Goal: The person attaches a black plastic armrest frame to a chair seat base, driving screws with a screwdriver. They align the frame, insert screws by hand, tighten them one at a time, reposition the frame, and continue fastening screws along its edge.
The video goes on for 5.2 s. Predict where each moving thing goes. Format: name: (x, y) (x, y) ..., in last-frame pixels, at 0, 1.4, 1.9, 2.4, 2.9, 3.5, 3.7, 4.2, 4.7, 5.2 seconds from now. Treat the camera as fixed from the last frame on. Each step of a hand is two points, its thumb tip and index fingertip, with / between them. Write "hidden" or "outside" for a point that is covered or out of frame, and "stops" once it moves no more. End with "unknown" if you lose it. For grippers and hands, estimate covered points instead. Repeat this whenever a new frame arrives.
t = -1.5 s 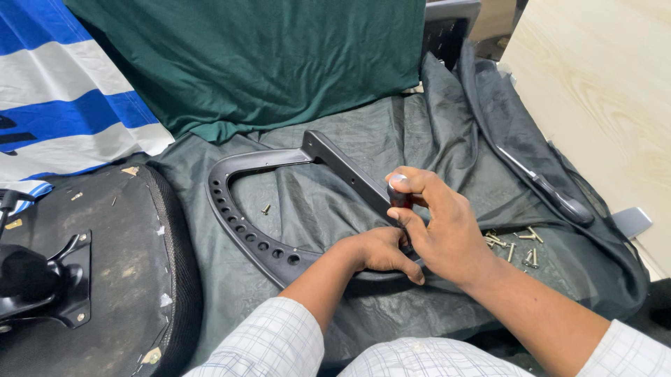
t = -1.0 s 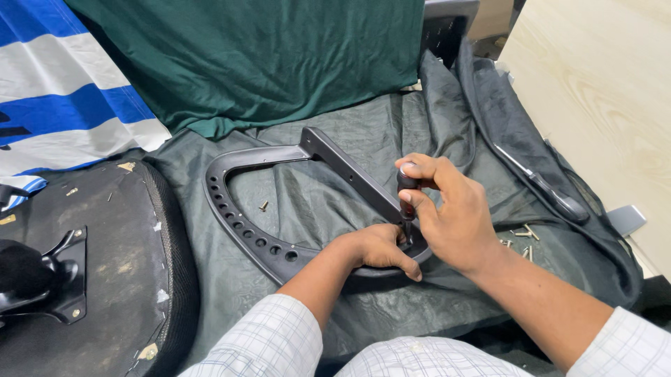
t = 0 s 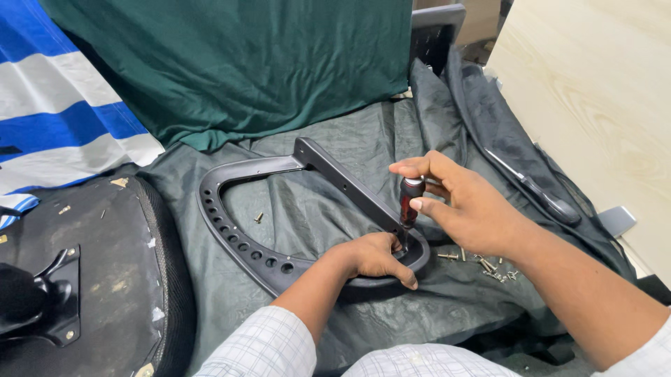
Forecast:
red and black screwdriver: (409, 209) (400, 202) (413, 205) (431, 202) (420, 208) (410, 210) stops
right hand: (418, 201)/(410, 179) (399, 206)/(397, 170) (426, 209)/(424, 175) (436, 191)/(444, 168) (422, 208)/(419, 180) (412, 209)/(406, 186) (419, 204)/(415, 181) (430, 211)/(416, 185) (421, 211)/(410, 185) (411, 214)/(411, 184)

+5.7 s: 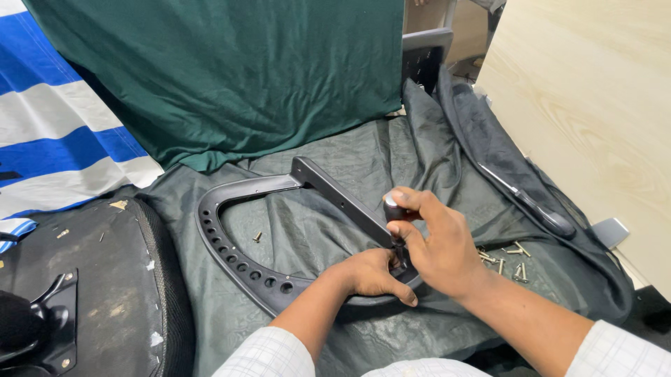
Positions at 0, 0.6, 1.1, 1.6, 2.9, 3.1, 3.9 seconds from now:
red and black screwdriver: (396, 222) (387, 232) (392, 227) (390, 226) (384, 234) (389, 230) (394, 232)
right hand: (394, 225)/(393, 196) (377, 240)/(384, 210) (392, 213)/(392, 193) (385, 220)/(390, 198) (388, 242)/(385, 214) (389, 227)/(390, 203) (387, 235)/(398, 214)

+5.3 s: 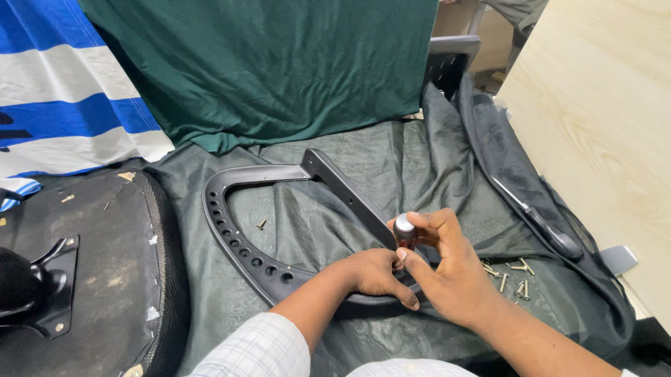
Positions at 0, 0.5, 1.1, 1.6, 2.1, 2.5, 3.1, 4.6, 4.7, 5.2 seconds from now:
red and black screwdriver: (405, 240) (411, 231) (421, 233) (411, 231) (409, 230) (407, 227) (409, 227) (402, 236) (404, 236) (413, 230)
right hand: (403, 253)/(412, 221) (410, 228)/(419, 206) (416, 219)/(434, 205) (413, 224)/(419, 204) (411, 219)/(418, 197) (408, 216)/(412, 197) (405, 214)/(409, 198) (398, 229)/(402, 206) (401, 229)/(407, 208) (413, 226)/(416, 201)

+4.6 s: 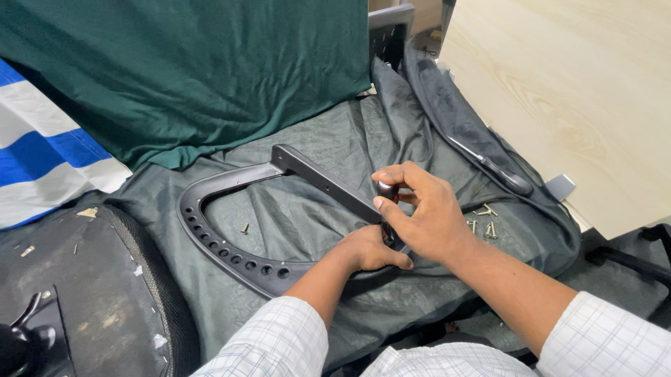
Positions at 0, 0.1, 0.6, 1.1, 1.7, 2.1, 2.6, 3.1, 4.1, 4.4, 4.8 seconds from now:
red and black screwdriver: (387, 206) (388, 206) (395, 199) (391, 194) (381, 194) (384, 194) (387, 200) (400, 196) (401, 198) (394, 201) (406, 196)
left hand: (407, 269)/(393, 240) (406, 269)/(391, 240) (411, 269)/(392, 241) (409, 269)/(388, 241) (408, 270)/(386, 243) (411, 267)/(386, 242) (411, 271)/(388, 244) (411, 274)/(387, 245) (409, 271)/(383, 246) (406, 271)/(384, 249) (400, 276)/(377, 261)
right hand: (382, 201)/(381, 179) (384, 200)/(386, 180) (395, 195)/(393, 172) (389, 198)/(389, 174) (389, 190)/(375, 163) (375, 196)/(385, 174) (393, 193)/(388, 177) (413, 195)/(380, 179) (397, 206)/(392, 185) (391, 208)/(388, 189) (404, 189)/(406, 177)

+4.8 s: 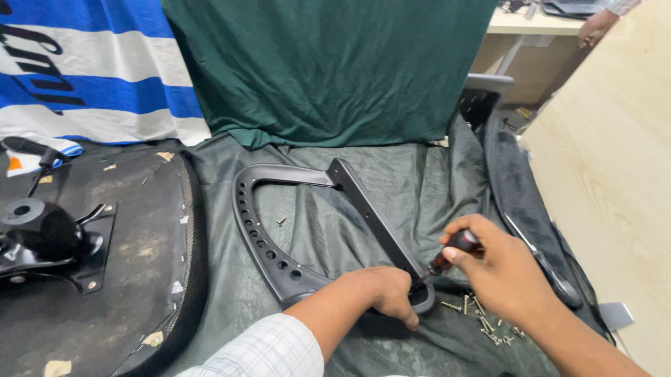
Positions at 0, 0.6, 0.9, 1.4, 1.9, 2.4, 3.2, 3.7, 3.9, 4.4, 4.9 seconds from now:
red and black screwdriver: (448, 257) (462, 306) (458, 306) (465, 241) (484, 214) (441, 246) (411, 325) (400, 310) (390, 332) outside outside
black plastic armrest frame: (323, 241) (321, 249) (328, 252) (345, 243) (353, 240) (345, 250) (318, 262) (308, 273) (285, 304) outside outside
gray-green table cover cloth: (414, 218) (410, 224) (418, 227) (411, 226) (412, 221) (415, 225) (77, 351) stops
left hand: (412, 332)/(393, 307) (397, 339)/(385, 323) (400, 356)/(385, 326) (408, 337)/(399, 300) (414, 334)/(404, 303) (405, 342)/(404, 317) (374, 348)/(345, 311) (293, 352)/(276, 332) outside outside outside
right hand: (448, 249)/(454, 238) (431, 250)/(427, 263) (424, 248)/(425, 258) (452, 204)/(456, 206) (488, 184)/(496, 174) (424, 205)/(423, 208) (379, 276)/(374, 274) (360, 291)/(361, 280) (347, 332)/(347, 304) outside outside

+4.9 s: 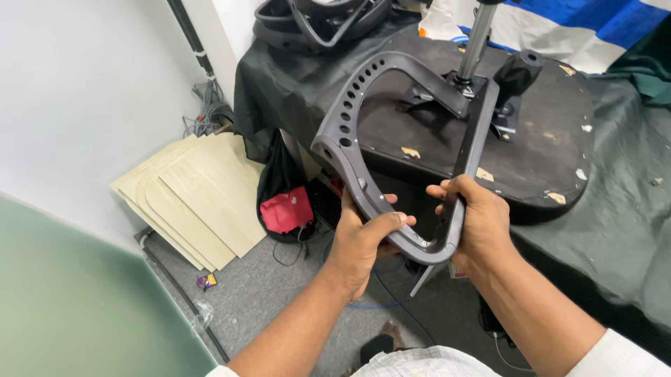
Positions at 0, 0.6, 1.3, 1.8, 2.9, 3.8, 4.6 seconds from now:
red and black screwdriver: (440, 257) (405, 195) (351, 177) (355, 172) (316, 116) (328, 155) (455, 363)
black plastic armrest frame: (404, 157) (362, 79) (380, 61) (387, 61) (390, 54) stops
black armrest with silver trim: (330, 13) (330, 13) (330, 13) (330, 13) outside outside (413, 212)
left hand: (395, 218)/(378, 191) (343, 122)/(333, 102) (358, 87)/(361, 81) (354, 85)/(345, 87) outside (246, 79)/(249, 65) (354, 273)/(351, 250)
right hand: (448, 184)/(444, 186) (381, 118)/(380, 137) (345, 115)/(380, 116) (352, 108)/(386, 115) (305, 59)/(316, 63) (328, 91)/(330, 110) (468, 288)/(484, 280)

